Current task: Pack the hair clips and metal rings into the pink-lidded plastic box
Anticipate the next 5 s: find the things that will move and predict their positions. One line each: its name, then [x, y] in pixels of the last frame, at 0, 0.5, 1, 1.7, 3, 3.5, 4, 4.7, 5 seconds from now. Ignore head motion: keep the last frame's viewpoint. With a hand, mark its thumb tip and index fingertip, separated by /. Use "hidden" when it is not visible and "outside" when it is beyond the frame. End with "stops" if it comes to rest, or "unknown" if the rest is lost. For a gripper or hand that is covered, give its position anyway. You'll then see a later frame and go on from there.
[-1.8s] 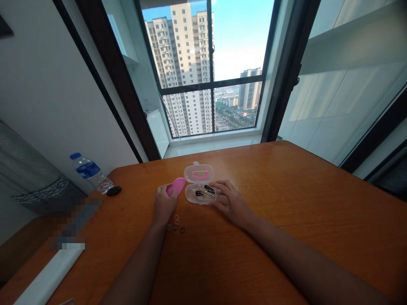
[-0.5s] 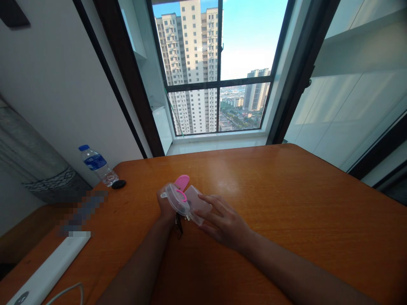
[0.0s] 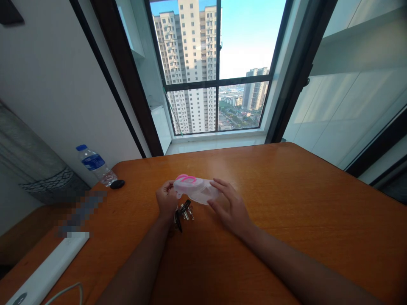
clear plastic box with hinged lid: [198, 189] [212, 184] [214, 181] stops
black snap hair clip: [178, 221] [178, 221] [178, 221] [178, 221] [191, 187] [199, 189] [205, 192] stops
black snap hair clip: [186, 205] [186, 205] [186, 205] hidden [204, 211] [214, 195] [213, 195] [216, 189] [215, 189]
left hand: [178, 189]/[180, 186] [174, 189]/[179, 185] [181, 191]/[187, 191] [190, 197]/[189, 201] [189, 182]/[189, 181] [197, 186]/[195, 179] [204, 190]/[204, 188] [205, 192]/[201, 181] [208, 195]/[202, 179]
right hand: [213, 199]/[211, 184] [227, 180]/[222, 177] [230, 179]/[225, 173] [199, 235]/[188, 229] [211, 212]/[207, 213] [219, 197]/[209, 194] [216, 196]/[213, 194] stops

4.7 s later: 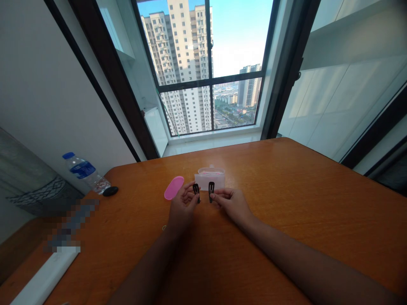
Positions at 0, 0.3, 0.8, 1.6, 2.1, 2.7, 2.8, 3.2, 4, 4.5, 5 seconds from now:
clear plastic box with hinged lid: [210, 179] [210, 179] [210, 179] [210, 179] [210, 179] [210, 179] [210, 179] [210, 179] [210, 179] [203, 185] [203, 186]
black snap hair clip: [197, 192] [199, 192] [197, 191] [192, 189] [198, 192] [197, 190] [198, 190] [205, 193] [201, 189] [201, 189] [203, 192]
black snap hair clip: [211, 191] [210, 190] [213, 192] [213, 188] [212, 190] [211, 190] [210, 191] [209, 193] [202, 188] [202, 188] [204, 192]
left hand: [200, 195]/[195, 183] [202, 198]/[196, 181] [200, 196]/[195, 180] [194, 191]/[198, 187] [200, 195]/[202, 191] [201, 193]/[197, 190] [201, 193]/[197, 190] [204, 198]/[203, 197] [200, 195]/[200, 193] [196, 193]/[197, 191] [197, 194]/[200, 189]
right hand: [210, 195]/[211, 196] [211, 195]/[210, 195] [211, 194]/[214, 197] [216, 190]/[209, 192] [213, 192]/[210, 193] [212, 194]/[209, 193] [212, 194]/[209, 194] [210, 197]/[206, 195] [219, 186]/[221, 169] [216, 199]/[212, 188] [215, 200]/[213, 181]

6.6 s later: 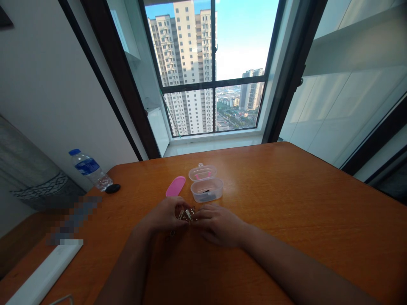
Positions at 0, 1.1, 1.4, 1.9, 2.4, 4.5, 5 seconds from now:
gold metal hair clip: [192, 213] [202, 216] [202, 218] [203, 215] [207, 207] hidden [220, 195]
gold metal hair clip: [188, 214] [190, 214] [186, 212] [181, 207] [198, 206] [199, 196] [203, 197]
gold metal hair clip: [181, 214] [179, 214] [176, 215] [172, 222] stops
left hand: [188, 224]/[192, 212] [187, 218]/[190, 208] [184, 218]/[188, 209] [184, 213]/[187, 202] [204, 216]/[201, 195] [204, 198]/[200, 193] [204, 198]/[207, 205]
right hand: [203, 232]/[190, 228] [207, 219]/[198, 215] [207, 221]/[199, 218] [205, 219]/[199, 216] [204, 214]/[208, 206] unknown

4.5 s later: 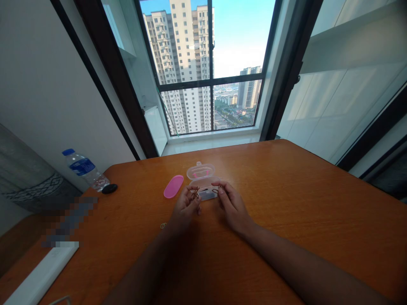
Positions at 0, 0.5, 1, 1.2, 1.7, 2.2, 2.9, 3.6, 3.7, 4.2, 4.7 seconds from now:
gold metal hair clip: hidden [218, 193] [223, 190] [219, 191] [215, 187] [212, 195] [208, 194] [209, 189] [210, 183] [210, 186] [209, 188]
gold metal hair clip: [196, 194] [201, 195] [193, 191] [196, 191] [196, 190] [203, 197] [205, 195] [203, 191] [208, 183] [208, 186] [208, 188]
left hand: [202, 196]/[198, 191] [202, 196]/[205, 203] [199, 195]/[201, 192] [202, 195]/[202, 192] [199, 193]/[201, 196] [204, 197]/[204, 205] [209, 206]/[207, 199] [198, 196]/[198, 187] [191, 191]/[191, 184] [194, 194]/[198, 190] [184, 192]/[190, 187]

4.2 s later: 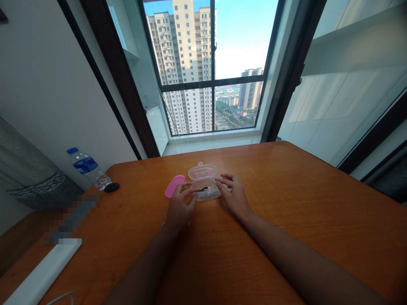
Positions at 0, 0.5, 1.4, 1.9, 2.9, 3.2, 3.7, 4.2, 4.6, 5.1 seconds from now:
gold metal hair clip: [188, 219] [188, 219] [194, 216] [196, 219] [210, 195] stops
gold metal hair clip: hidden hidden [176, 211] [185, 210] [202, 193] stops
left hand: [195, 194]/[199, 190] [186, 191]/[192, 186] [176, 212]/[173, 214] [188, 212]/[186, 209] [205, 199]/[202, 186] stops
right hand: [217, 182]/[215, 179] [218, 187]/[213, 184] [199, 221]/[202, 222] [203, 217]/[199, 216] [209, 202]/[208, 199] [211, 194]/[209, 196] [211, 194]/[212, 195] [211, 195]/[205, 195] [209, 197]/[208, 196] [209, 197]/[209, 197]

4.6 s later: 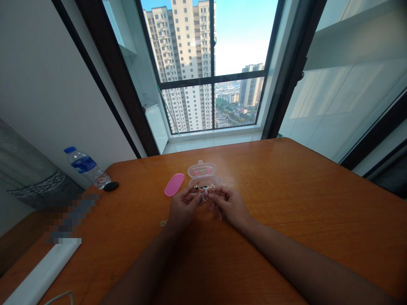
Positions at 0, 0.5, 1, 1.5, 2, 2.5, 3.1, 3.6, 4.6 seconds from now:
gold metal hair clip: [207, 194] [209, 194] [209, 193] [208, 192] [210, 196] [216, 193] [199, 186] [201, 192] [201, 192]
gold metal hair clip: [200, 192] [202, 194] [202, 193] [204, 193] [206, 196] [213, 193] [197, 185] [200, 192] [200, 192]
left hand: [204, 194]/[200, 182] [205, 197]/[201, 184] [205, 196]/[200, 185] [208, 203]/[205, 186] [207, 203]/[204, 187] [204, 199]/[204, 196] [191, 188]/[191, 187] [187, 187]/[191, 182] [173, 189]/[166, 183]
right hand: [208, 195]/[207, 194] [208, 196]/[208, 195] [209, 194]/[209, 195] [207, 199]/[208, 199] [207, 202]/[206, 192] [211, 196]/[211, 190] [213, 193]/[209, 187] [213, 194]/[209, 188] [216, 193]/[210, 188]

